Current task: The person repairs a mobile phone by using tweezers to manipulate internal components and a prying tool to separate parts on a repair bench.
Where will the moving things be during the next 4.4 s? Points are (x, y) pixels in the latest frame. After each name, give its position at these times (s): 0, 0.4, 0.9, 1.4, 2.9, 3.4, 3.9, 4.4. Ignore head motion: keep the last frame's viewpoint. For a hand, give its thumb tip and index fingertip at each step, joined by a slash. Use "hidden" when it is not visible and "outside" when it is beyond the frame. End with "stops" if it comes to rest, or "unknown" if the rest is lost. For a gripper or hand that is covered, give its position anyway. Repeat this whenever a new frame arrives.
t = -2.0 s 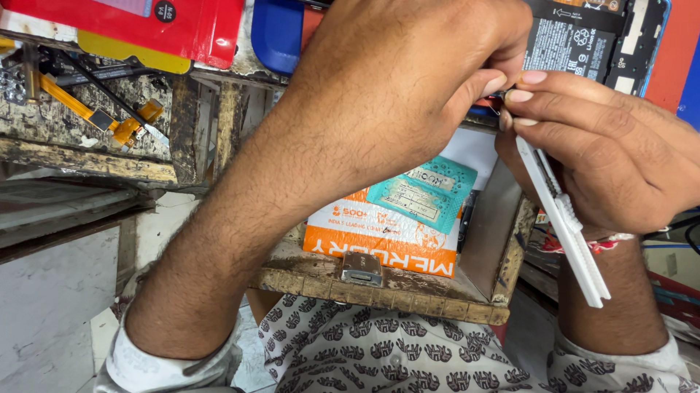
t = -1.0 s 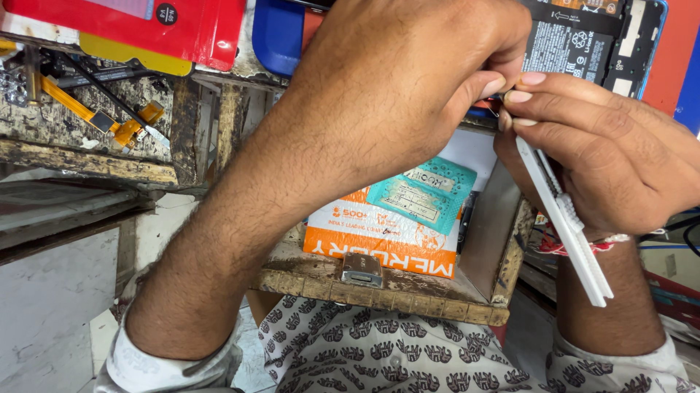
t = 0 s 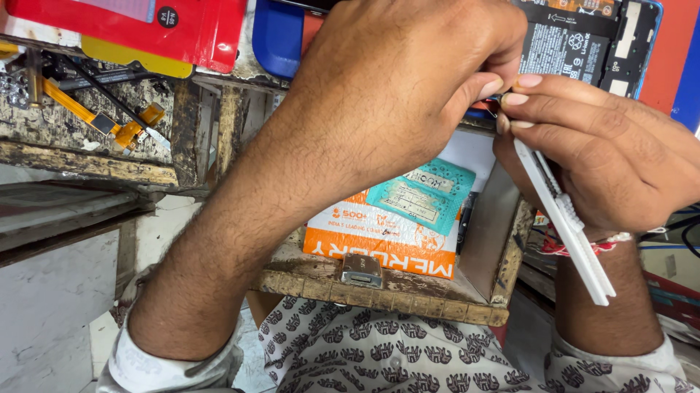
opened blue smartphone: (537, 42) (537, 42) (540, 43) (541, 42) (543, 44) stops
white plastic prying knife: (559, 213) (560, 214) (560, 214) (563, 213) (589, 219) (591, 223) stops
left hand: (509, 83)/(492, 65) (511, 85)/(492, 67) (513, 86)/(494, 69) (510, 85)/(493, 67) (458, 127)/(477, 100) (444, 126)/(470, 109) (450, 122)/(476, 109) (442, 123)/(471, 106)
right hand: (502, 102)/(522, 117) (500, 103)/(522, 115) (503, 100)/(523, 115) (504, 99)/(526, 114) (512, 114)/(543, 118) (509, 111)/(538, 107) (514, 108)/(539, 109) (506, 106)/(536, 109)

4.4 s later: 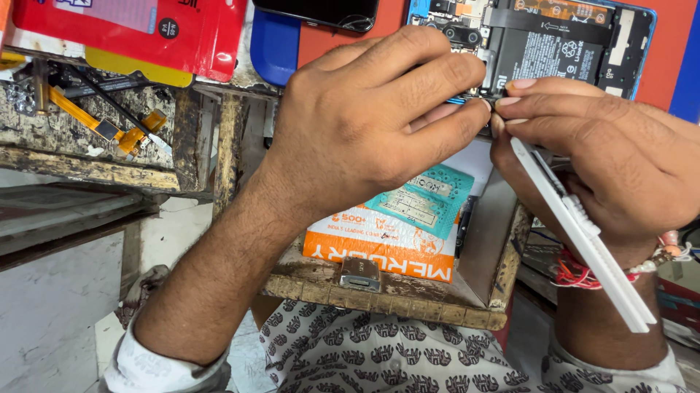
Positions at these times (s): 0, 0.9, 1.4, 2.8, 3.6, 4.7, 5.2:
left hand: (429, 130)/(456, 113) (431, 128)/(458, 107) (442, 120)/(458, 111) (444, 116)/(469, 105) (442, 115)/(471, 107) (450, 118)/(465, 51) (450, 118)/(466, 53)
right hand: (491, 112)/(519, 115) (490, 107)/(518, 113) (489, 114)/(516, 117) (502, 106)/(531, 123) (499, 109)/(527, 112) (507, 111)/(525, 120) (506, 109)/(524, 118)

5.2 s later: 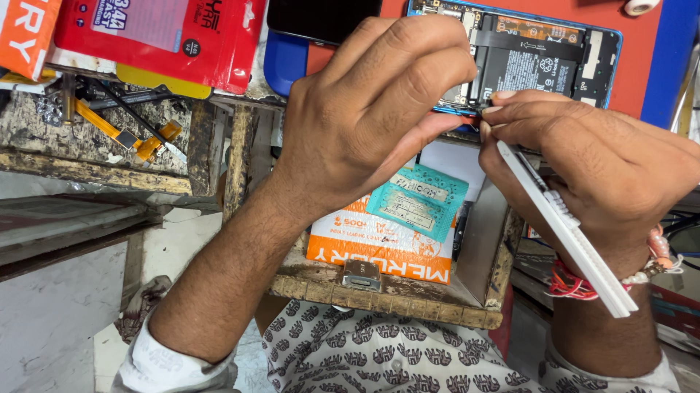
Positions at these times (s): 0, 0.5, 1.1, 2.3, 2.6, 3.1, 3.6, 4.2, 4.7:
opened blue smartphone: (510, 66) (509, 65) (510, 64) (509, 60) (509, 60) (510, 58) (515, 50) (525, 65) (514, 70)
white plastic prying knife: (560, 222) (561, 220) (561, 219) (559, 218) (556, 215) (558, 214) (626, 201) outside outside
left hand: (444, 132)/(456, 75) (444, 133)/(457, 77) (449, 128)/(456, 79) (460, 136)/(461, 82) (450, 137)/(465, 86) (447, 107)/(457, 84) (443, 126)/(467, 74) (429, 104)/(470, 74) (437, 129)/(463, 84)
right hand: (493, 123)/(508, 130) (489, 124)/(509, 130) (486, 121)/(508, 127) (482, 117)/(505, 123) (486, 121)/(505, 123) (484, 112)/(505, 121) (530, 119)/(549, 116) (665, 86)/outside (518, 146)/(541, 23)

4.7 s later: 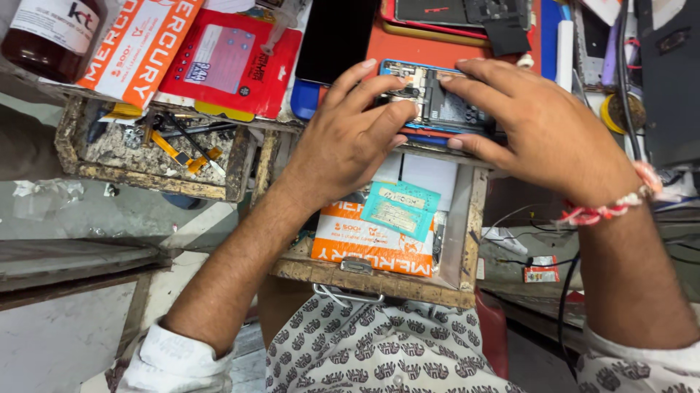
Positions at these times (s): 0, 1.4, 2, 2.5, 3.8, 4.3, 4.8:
opened blue smartphone: (440, 100) (489, 75) (492, 78) (484, 75) (473, 79) stops
metal tweezers: (581, 93) (581, 93) (592, 61) (697, 58) (525, 17) stops
left hand: (404, 140)/(412, 108) (447, 78)/(416, 54) (450, 89)/(418, 69) (444, 93)/(418, 68) (449, 95)/(430, 51) stops
right hand: (453, 145)/(448, 77) (614, 97)/(617, 88) (612, 105)/(628, 106) (672, 70)/(671, 59) (501, 38)/(501, 15) stops

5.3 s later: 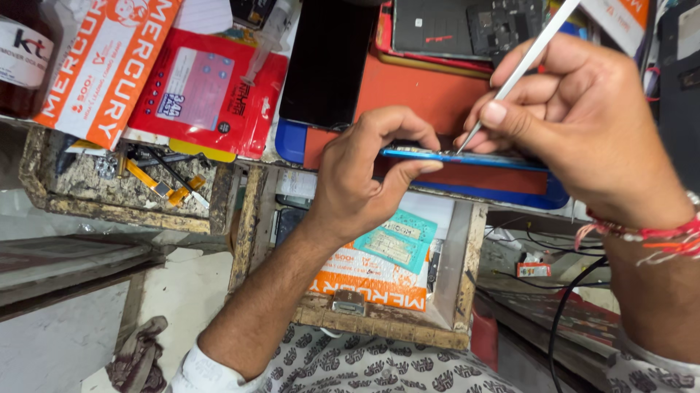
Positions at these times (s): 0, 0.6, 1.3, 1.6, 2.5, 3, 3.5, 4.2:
opened blue smartphone: (464, 157) (465, 149) (464, 143) (466, 143) (465, 145) (466, 143) (473, 142) (470, 138)
metal tweezers: (522, 69) (513, 63) (510, 58) (512, 58) (511, 59) (509, 60) (503, 64) (515, 45)
left hand: (437, 161)/(416, 122) (436, 150)/(399, 126) (435, 141)/(396, 128) (436, 141)/(394, 130) (440, 142)/(395, 133) (439, 140)/(391, 138) (441, 136)/(390, 138) (434, 135)/(392, 128)
right hand: (492, 108)/(495, 81) (489, 96)/(492, 72) (486, 87)/(499, 75) (486, 87)/(498, 79) (487, 88)/(496, 74) (495, 86)/(503, 62) (492, 84)/(495, 63) (486, 80)/(487, 63)

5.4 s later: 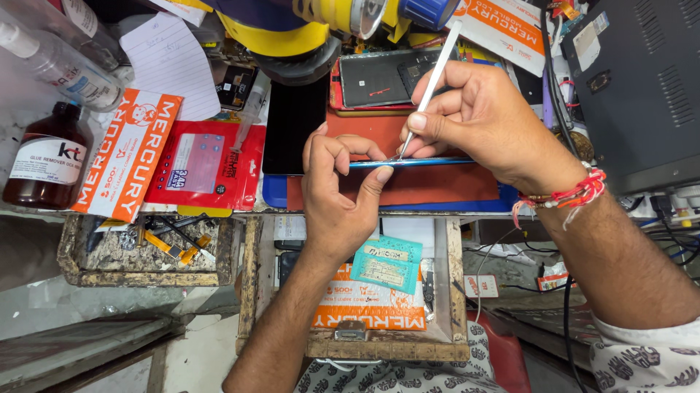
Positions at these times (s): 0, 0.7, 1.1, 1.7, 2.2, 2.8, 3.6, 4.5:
opened blue smartphone: (407, 162) (419, 174) (418, 200) (417, 200) (416, 198) stops
metal tweezers: (430, 91) (503, 73) (480, 242) (474, 256) (474, 255) (478, 253) stops
left hand: (388, 165)/(350, 168) (388, 182)/(350, 175) (388, 237)/(374, 237) (382, 222)/(389, 208) (382, 215)/(394, 205) (386, 222)/(394, 215) (373, 207)/(390, 182) (390, 208)/(395, 207)
right hand: (413, 119)/(414, 107) (500, 82)/(488, 76) (442, 238)/(450, 208) (449, 232)/(444, 213) (447, 232)/(444, 210) (446, 228)/(445, 207) (448, 225)/(448, 204) (450, 221)/(449, 200)

